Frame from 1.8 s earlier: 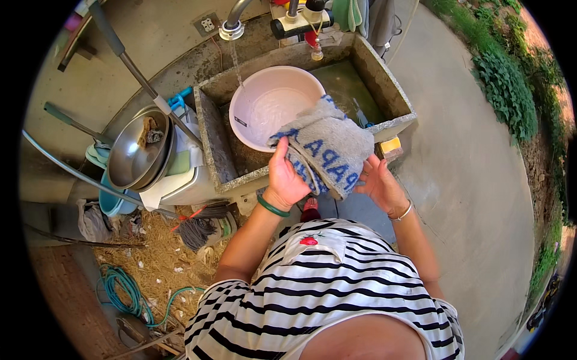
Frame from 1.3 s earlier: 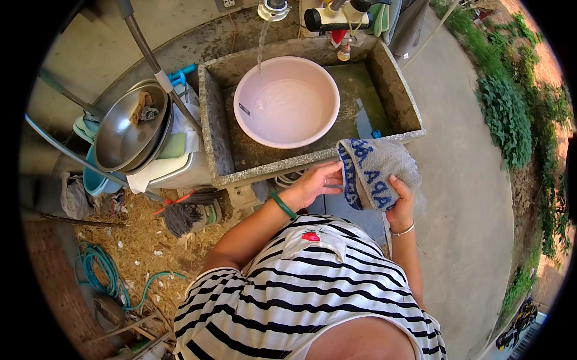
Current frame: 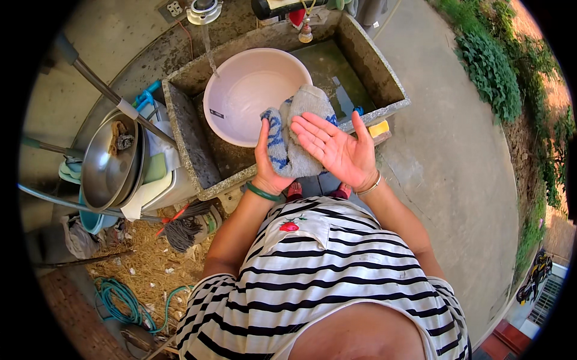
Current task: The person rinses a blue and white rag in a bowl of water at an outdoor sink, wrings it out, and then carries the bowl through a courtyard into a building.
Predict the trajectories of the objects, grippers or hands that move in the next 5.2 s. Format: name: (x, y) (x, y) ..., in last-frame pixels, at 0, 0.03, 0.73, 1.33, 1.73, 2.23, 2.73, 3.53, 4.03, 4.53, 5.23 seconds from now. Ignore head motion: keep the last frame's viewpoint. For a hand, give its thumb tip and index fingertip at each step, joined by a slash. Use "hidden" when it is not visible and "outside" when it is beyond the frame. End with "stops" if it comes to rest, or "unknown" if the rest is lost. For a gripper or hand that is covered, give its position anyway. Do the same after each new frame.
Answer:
grey-white rag with blue lettering: (298, 133) (297, 134) (313, 143) (280, 105) (331, 114) (365, 116) (348, 90) (284, 108) (290, 104) (323, 96) (389, 116)
left hand: (263, 122)/(294, 113) (264, 122)/(293, 112) (291, 114)/(324, 108) (269, 111)/(284, 98) (368, 153)/(364, 122) (360, 127)/(355, 105) (351, 110)/(349, 91) (239, 74)/(285, 60) (246, 67)/(296, 61) (294, 56)/(342, 63) (327, 103)/(331, 72)
right hand: (360, 109)/(307, 116) (360, 109)/(307, 115) (340, 74)/(296, 68) (325, 89)/(326, 59) (304, 113)/(301, 84) (323, 131)/(320, 113) (325, 130)/(322, 112) (317, 166)/(323, 151) (331, 163)/(332, 145) (354, 124)/(346, 85) (408, 109)/(401, 98)

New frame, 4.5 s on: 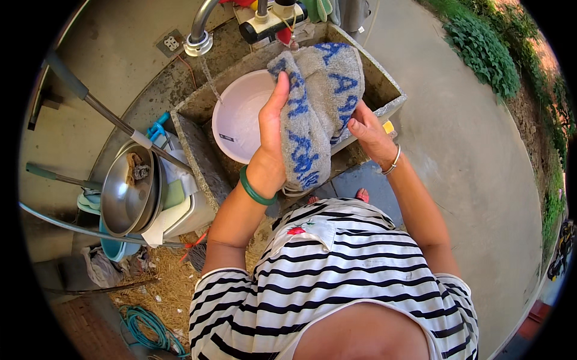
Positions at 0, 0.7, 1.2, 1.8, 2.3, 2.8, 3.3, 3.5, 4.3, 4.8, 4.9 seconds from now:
grey-white rag with blue lettering: (316, 103) (384, 112) (320, 93) (297, 139) (373, 139) (366, 121) (376, 130) (377, 130) (387, 141) (391, 144) (391, 146)
left hand: (282, 71)/(326, 70) (323, 111)/(322, 81) (328, 111)/(331, 81) (321, 80)/(328, 54) (337, 95)/(355, 59) (347, 125)/(350, 65) (357, 137)/(371, 76) (360, 134)/(372, 77) (369, 144)/(380, 84) (369, 151)/(384, 89) unknown
right hand: (348, 123)/(337, 91) (400, 102)/(392, 93) (319, 129)/(317, 116) (330, 159)/(317, 143) (384, 129)/(378, 124) (351, 143)/(353, 104) (368, 151)/(362, 107) (363, 154)/(361, 109) (375, 167)/(372, 120) stops

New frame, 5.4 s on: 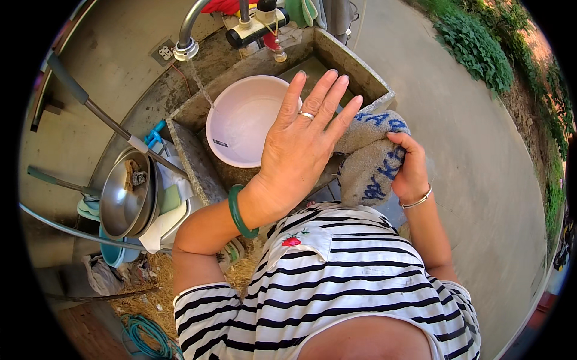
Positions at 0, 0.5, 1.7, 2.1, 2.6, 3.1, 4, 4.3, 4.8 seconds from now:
grey-white rag with blue lettering: (371, 155) (391, 157) (398, 201) (401, 210) (410, 223) (402, 213) (400, 220) (388, 217) (441, 176)
left hand: (317, 131)/(354, 93) (313, 140)/(335, 105) (307, 148)/(331, 141) (302, 147)/(304, 130) (268, 163)/(264, 163) (268, 162)/(265, 165) (272, 163)/(268, 167) (265, 166)/(263, 167) (272, 165)/(271, 168)
right hand: (392, 133)/(379, 128) (414, 137)/(405, 134) (414, 183)/(411, 184) (415, 201)/(412, 202) (417, 217)/(413, 216) (411, 208)/(407, 207) (408, 214)/(404, 214) (408, 211)/(405, 211) (473, 189)/(468, 189)

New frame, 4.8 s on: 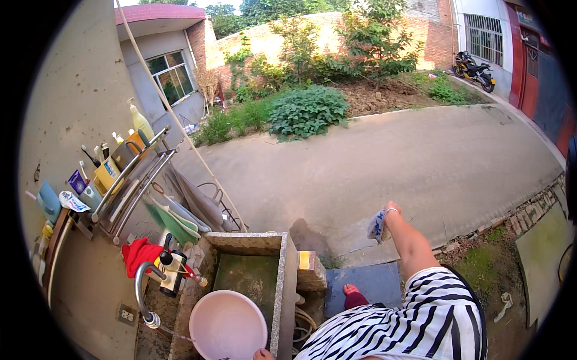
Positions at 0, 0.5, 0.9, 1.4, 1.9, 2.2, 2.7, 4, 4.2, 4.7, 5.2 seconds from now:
grey-white rag with blue lettering: (377, 226) (391, 258) (394, 282) (386, 289) (385, 299) (380, 296) (383, 299) (391, 294) (391, 285) (389, 292) (385, 298)
left hand: (270, 344)/(272, 346) (267, 346)/(266, 348) (272, 347)/(269, 348) (268, 348)/(269, 350) (265, 347)/(266, 349) (267, 344)/(266, 345) (265, 349)/(268, 352) stops
right hand: (402, 201)/(400, 205) (394, 242)/(394, 242) (396, 275)/(395, 276) (391, 282)/(391, 282) (385, 300)/(390, 299) (383, 296)/(387, 294) (386, 301)/(388, 299) (395, 299)/(398, 298) (396, 293)/(401, 293) (392, 297)/(398, 295) (392, 304)/(397, 299)

